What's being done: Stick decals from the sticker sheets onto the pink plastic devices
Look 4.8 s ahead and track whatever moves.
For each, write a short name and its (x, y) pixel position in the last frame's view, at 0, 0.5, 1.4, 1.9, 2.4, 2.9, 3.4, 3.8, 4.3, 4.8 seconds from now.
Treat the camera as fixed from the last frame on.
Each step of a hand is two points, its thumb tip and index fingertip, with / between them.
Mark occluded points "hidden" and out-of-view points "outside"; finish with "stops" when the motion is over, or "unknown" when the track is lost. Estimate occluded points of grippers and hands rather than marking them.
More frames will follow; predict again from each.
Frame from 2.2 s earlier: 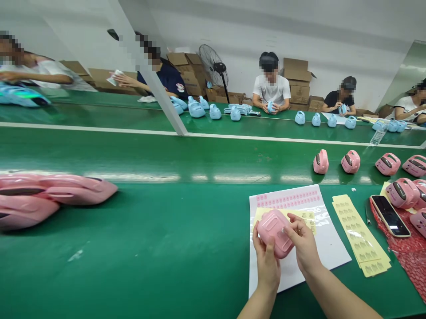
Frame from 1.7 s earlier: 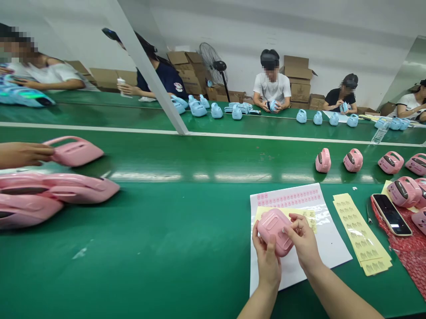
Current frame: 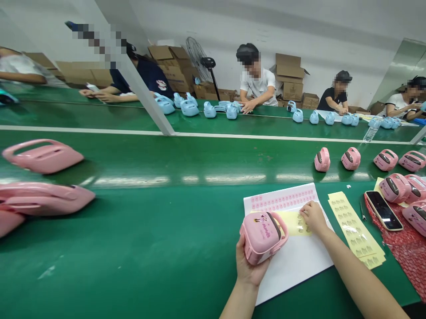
pink plastic device with handle: (264, 237) (260, 238) (245, 237) (248, 236) (247, 235) (255, 231) (282, 239) stops
left hand: (245, 231)/(255, 219) (236, 237)/(258, 221) (227, 247)/(240, 224) (228, 243)/(245, 224) (229, 245)/(243, 224) (231, 242)/(243, 223) (289, 257)/(272, 225) (285, 262)/(274, 227) stops
right hand: (302, 212)/(298, 214) (274, 201)/(269, 193) (248, 241)/(255, 242) (256, 234)/(258, 239) (264, 200)/(266, 189) (264, 201)/(262, 202) (283, 228)/(282, 229) (286, 230)/(283, 236) (283, 230)/(281, 231) (282, 230)/(277, 216)

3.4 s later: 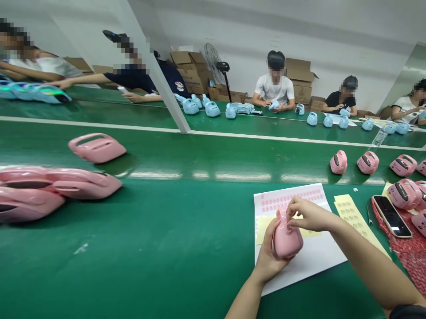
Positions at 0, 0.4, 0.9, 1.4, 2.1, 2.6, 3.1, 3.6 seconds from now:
pink plastic device with handle: (287, 237) (287, 238) (288, 239) (287, 239) (292, 200) (316, 166) (321, 164) (321, 164)
left hand: (293, 254)/(279, 221) (290, 258)/(280, 223) (290, 259)/(280, 224) (291, 257)/(281, 223) (285, 232)/(277, 211) (282, 232)/(287, 231) stops
right hand: (290, 225)/(288, 225) (292, 226)/(289, 232) (289, 227)/(287, 228) (288, 226)/(284, 213) (301, 185)/(303, 187) (317, 163)/(321, 158) (263, 201)/(261, 204) (260, 205)/(260, 208)

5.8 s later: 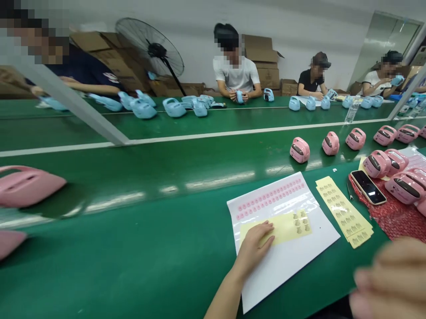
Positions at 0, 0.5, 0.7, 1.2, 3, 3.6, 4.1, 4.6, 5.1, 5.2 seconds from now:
white sheet with pink stickers: (280, 235) (282, 235) (278, 237) (269, 252) (269, 247) (273, 246) stops
left hand: (271, 235)/(274, 228) (268, 217)/(264, 202) (283, 212)/(276, 192) (300, 217)/(292, 195) (288, 199)/(279, 204) (272, 186)/(268, 184) (291, 206)/(287, 191) (284, 210)/(281, 192) (262, 209)/(255, 196) (258, 210)/(249, 197)

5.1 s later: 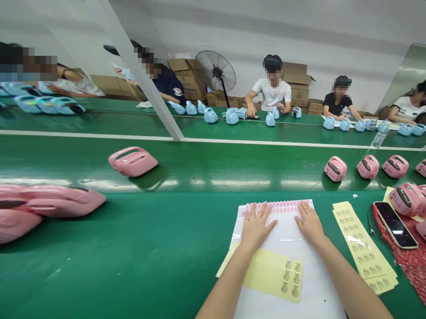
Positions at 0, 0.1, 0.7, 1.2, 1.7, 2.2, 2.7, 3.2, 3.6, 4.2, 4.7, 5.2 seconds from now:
white sheet with pink stickers: (282, 261) (282, 260) (292, 266) stops
yellow sticker sheet with a few decals: (261, 271) (261, 271) (261, 271) (264, 265) (271, 245) (304, 231) (295, 238) (292, 243) (289, 245) (316, 256) (346, 302) (361, 273)
left hand: (276, 221)/(271, 205) (272, 220)/(265, 205) (271, 216)/(262, 203) (277, 257)/(275, 236) (275, 290)/(274, 261) (284, 273)/(284, 254) (287, 240)/(285, 229) (286, 243)/(288, 233) (284, 245)/(287, 235) (284, 247)/(288, 232) (285, 245)/(285, 226) (287, 245)/(285, 226)
right hand: (298, 216)/(298, 204) (298, 216)/(298, 204) (300, 231)/(297, 219) (298, 264)/(297, 252) (303, 251)/(304, 249) (314, 240)/(313, 225) (315, 240)/(313, 224) (315, 241)/(313, 232) (317, 239)/(315, 233) (334, 261)/(330, 255) (374, 304)/(373, 305) (394, 281)/(394, 276)

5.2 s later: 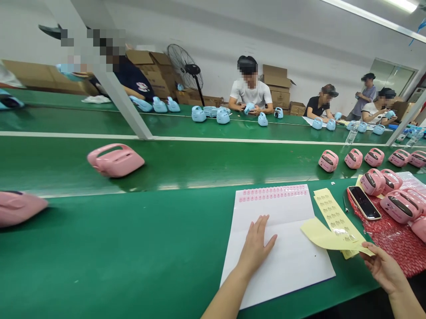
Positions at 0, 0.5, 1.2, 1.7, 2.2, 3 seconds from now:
yellow sticker sheet with a few decals: (335, 239) (311, 244) (286, 246) (285, 242) (283, 237) (282, 241)
left hand: (271, 234)/(269, 216) (272, 234)/(272, 219) (276, 244)/(284, 233) (280, 244)/(281, 227) (276, 237)/(267, 219) (276, 249)/(281, 238)
right hand: (364, 248)/(364, 244) (326, 247)/(323, 249) (301, 232)/(299, 228) (302, 234)/(301, 234) (300, 235)/(298, 236) (298, 236)/(294, 230)

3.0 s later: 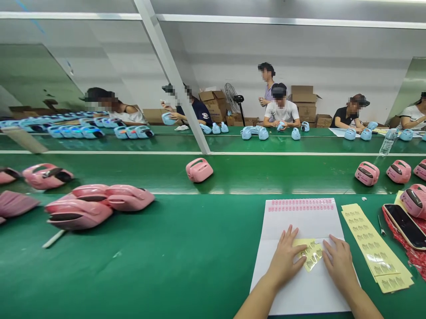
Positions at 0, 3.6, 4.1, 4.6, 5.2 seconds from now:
pink plastic device with handle: (199, 170) (265, 195) (302, 225) (283, 255) (291, 233)
left hand: (302, 259)/(308, 249) (278, 220)/(280, 224) (274, 259)/(278, 247) (254, 253)/(275, 242) (278, 226)/(276, 222)
right hand: (325, 250)/(321, 243) (303, 224)/(304, 225) (307, 238)/(309, 244) (318, 226)/(320, 233) (310, 226)/(310, 231)

